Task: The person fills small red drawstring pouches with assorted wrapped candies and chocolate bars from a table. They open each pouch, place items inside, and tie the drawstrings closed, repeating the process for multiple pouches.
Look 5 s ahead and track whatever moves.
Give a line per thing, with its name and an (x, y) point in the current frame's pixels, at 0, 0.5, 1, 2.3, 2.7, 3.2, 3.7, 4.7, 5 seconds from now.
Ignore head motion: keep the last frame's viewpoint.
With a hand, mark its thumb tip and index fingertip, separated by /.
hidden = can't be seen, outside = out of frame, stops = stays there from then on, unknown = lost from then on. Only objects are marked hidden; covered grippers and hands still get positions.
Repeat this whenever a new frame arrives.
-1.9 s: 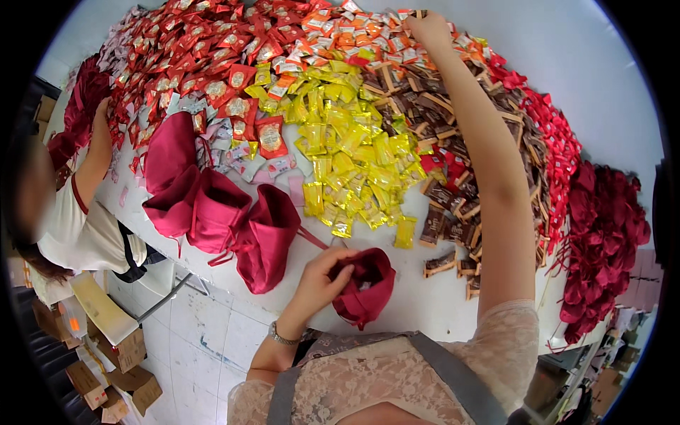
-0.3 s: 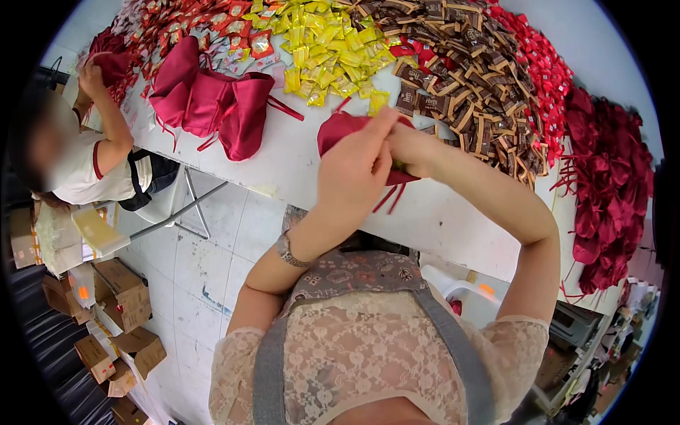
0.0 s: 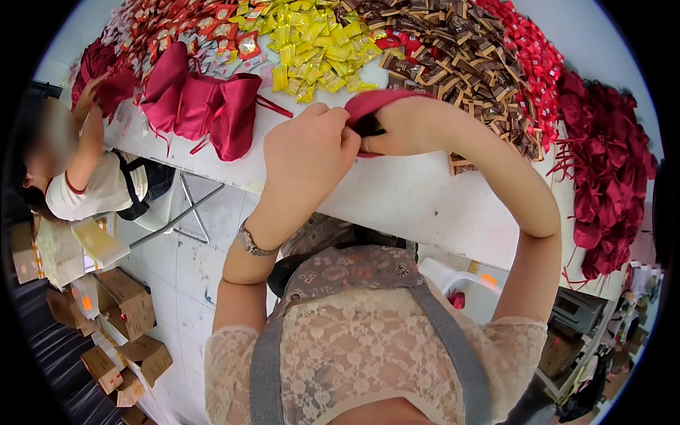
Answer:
red drawstring pouch: (374, 109) (359, 138) (400, 153) hidden hidden hidden hidden hidden hidden
red drawstring pouch: (234, 117) (234, 117) (234, 117) (345, 152) (349, 156) (350, 163) (334, 160) (362, 121) (379, 137)
handful of assorted wrapped candies: hidden hidden hidden (373, 103) outside outside outside (413, 84) (374, 145)
left hand: (344, 133)/(343, 122) (334, 116)/(317, 120) (293, 137)/(285, 134) (318, 137)/(319, 124) (325, 141)/(327, 134) (323, 149)/(327, 140) (310, 124)/(317, 122) (324, 122)/(326, 104) (346, 148)/(346, 110)
right hand: (364, 148)/(376, 141) (392, 134)/(394, 110) (484, 141)/(477, 130) (382, 106)/(375, 93) outside outside (463, 7)/(473, 6) (365, 172)/(368, 142) (401, 153)/(403, 108)

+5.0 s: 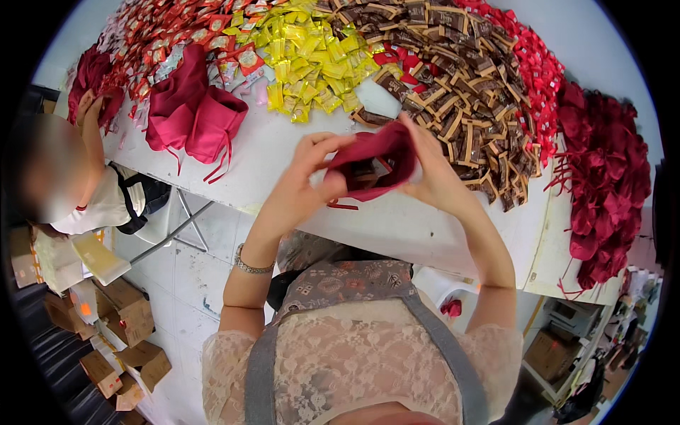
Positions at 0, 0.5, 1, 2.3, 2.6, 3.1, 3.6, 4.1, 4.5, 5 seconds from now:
red drawstring pouch: (216, 124) (216, 124) (216, 124) (329, 167) (323, 170) (324, 165) (356, 157) (358, 140) (339, 140) (373, 135)
handful of assorted wrapped candies: hidden hidden hidden outside outside outside outside (435, 32) (387, 159) hidden
left hand: (341, 177)/(341, 138) (312, 164)/(313, 148) (319, 198)/(313, 179) (322, 158)/(315, 157) (322, 163)/(315, 158) (318, 163)/(311, 144) (328, 170)/(336, 129) (357, 154)/(344, 103) (370, 175)/(366, 124) (328, 147)/(331, 127)
right hand: (396, 178)/(399, 134) (387, 182)/(383, 143) (410, 191)/(409, 163) outside outside outside outside (439, 36)/(432, 26) (363, 154)/(362, 157) (375, 199)/(371, 164)

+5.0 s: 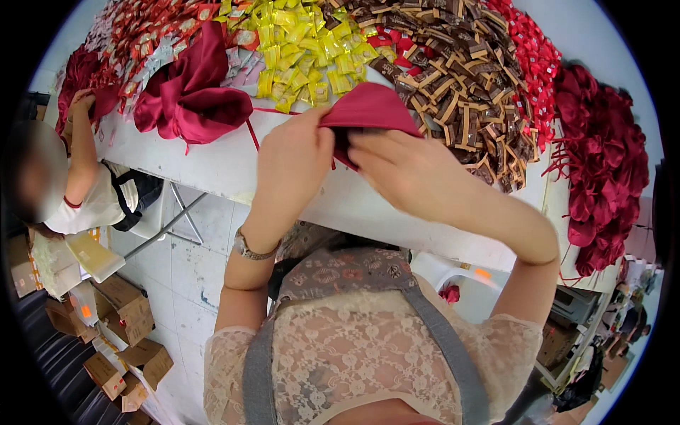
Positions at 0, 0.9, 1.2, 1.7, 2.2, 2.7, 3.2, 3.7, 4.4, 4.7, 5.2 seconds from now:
red drawstring pouch: (369, 117) (359, 129) (383, 168) hidden hidden hidden hidden hidden hidden hidden hidden
red drawstring pouch: (214, 114) (214, 114) (214, 114) (220, 119) (340, 172) (339, 164) (337, 168) (333, 174) (359, 151) (374, 155) (370, 132)
handful of assorted wrapped candies: hidden hidden hidden hidden (382, 77) (375, 59) outside outside (384, 41) hidden hidden
left hand: (321, 130)/(324, 109) (320, 124)/(313, 114) (273, 151)/(278, 148) (191, 111)/(181, 106) (296, 147)/(300, 143) (299, 142)/(300, 142) (299, 149)/(299, 146) (298, 151)/(297, 147) (316, 127)/(320, 115) (370, 140)/(373, 122) (325, 144)/(326, 116)
right hand: (372, 184)/(367, 147) (450, 100)/(444, 128) (525, 128)/(514, 153) (572, 149)/(582, 136) (379, 97)/(385, 77) (386, 46)/(364, 40) outside outside (401, 49)/(405, 49) (380, 163)/(379, 153) (372, 171)/(373, 148)

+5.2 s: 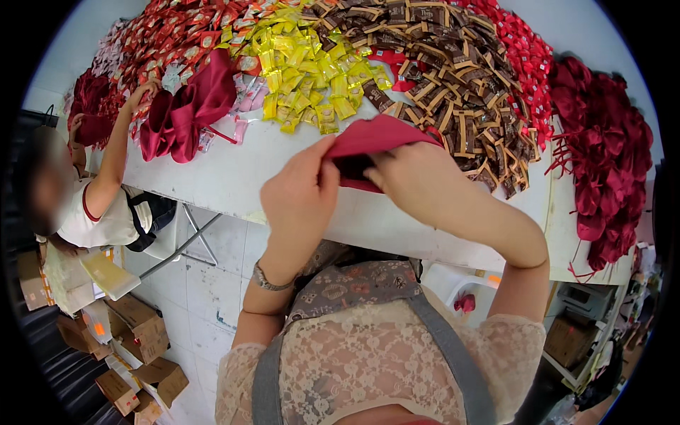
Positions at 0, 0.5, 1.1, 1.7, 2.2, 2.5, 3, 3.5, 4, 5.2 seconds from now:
red drawstring pouch: (372, 149) (376, 177) (369, 178) (348, 184) (375, 217) hidden hidden hidden hidden hidden
red drawstring pouch: (212, 87) (212, 87) (212, 87) (212, 87) (228, 69) (225, 74) (335, 207) (343, 167) (321, 177) (362, 162)
handful of assorted wrapped candies: hidden hidden hidden hidden hidden hidden (364, 102) outside outside hidden
left hand: (329, 163)/(328, 137) (344, 201)/(343, 169) (335, 197)/(336, 185) (293, 191)/(292, 209) (264, 101)/(247, 84) (227, 76)/(217, 72) (312, 201)/(316, 171) (320, 177)/(328, 148) (303, 158)/(298, 153) (353, 160)/(346, 158)
right hand: (376, 186)/(375, 164) (399, 164)/(397, 153) (430, 140)/(418, 134) (452, 155)/(441, 143) (397, 214)/(387, 185) (487, 117)/(494, 101) (371, 108)/(375, 89) outside outside (355, 179)/(352, 171)

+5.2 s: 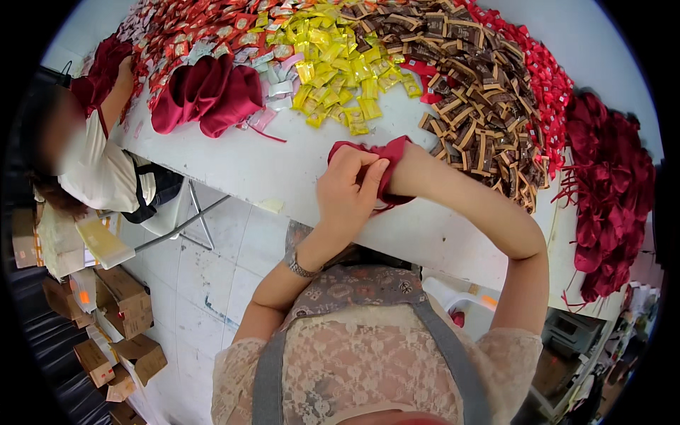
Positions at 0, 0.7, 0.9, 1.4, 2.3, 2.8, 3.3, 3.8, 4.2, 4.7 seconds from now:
red drawstring pouch: (380, 165) (367, 117) (356, 112) (357, 134) hidden hidden hidden hidden hidden hidden
red drawstring pouch: (234, 100) (234, 100) (234, 100) (234, 100) (234, 88) (342, 154) (339, 156) (345, 158) (345, 159) (357, 131)
handful of assorted wrapped candies: hidden hidden hidden hidden hidden (408, 101) (430, 174) (405, 73) outside (369, 26)
left hand: (376, 160)/(369, 157) (344, 128)/(335, 136) (336, 119)/(314, 118) (314, 150)/(308, 138) (229, 91)/(220, 91) (297, 148)/(302, 144) (301, 152)/(305, 149) (310, 154)/(313, 153) (315, 163)/(315, 160) (336, 133)/(332, 133)
right hand: (372, 180)/(370, 172) (399, 144)/(413, 99) (388, 126)/(387, 104) (400, 129)/(394, 119) (548, 153)/(552, 150) (409, 112)/(403, 100) (434, 173)/(430, 162) (408, 83)/(416, 73) (377, 3)/outside (361, 36)/(366, 29)

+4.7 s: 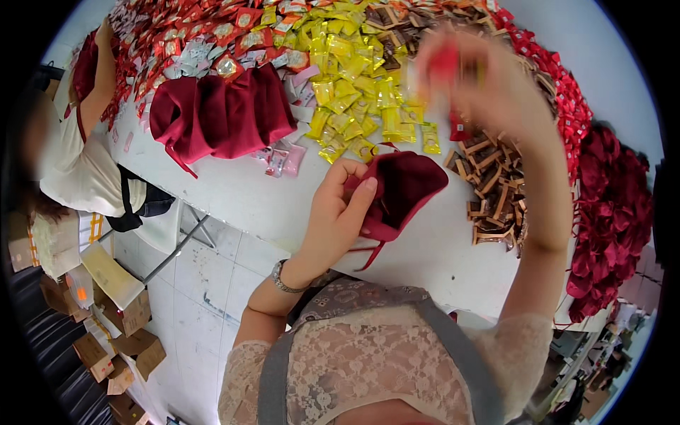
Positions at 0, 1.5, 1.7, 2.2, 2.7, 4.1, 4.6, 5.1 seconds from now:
red drawstring pouch: (398, 193) (447, 210) (433, 236) (433, 251) hidden hidden hidden hidden
red drawstring pouch: (266, 104) (266, 104) (266, 104) (266, 104) (206, 91) (377, 196) (381, 201) (396, 185)
handful of assorted wrapped candies: hidden hidden hidden hidden hidden (468, 96) outside hidden
left hand: (372, 185)/(367, 184) (385, 189)/(396, 173) (389, 198)/(387, 176) (346, 207)/(347, 190) (201, 107)/(190, 95) (339, 192)/(357, 182) (356, 190)/(365, 174) (432, 209)/(433, 180)
right hand: (428, 84)/(431, 68) (445, 215)/(452, 186) (460, 212)/(460, 184) (422, 255)/(432, 229) (457, 158)/(464, 139) (452, 86)/(462, 83) outside (423, 213)/(420, 206)

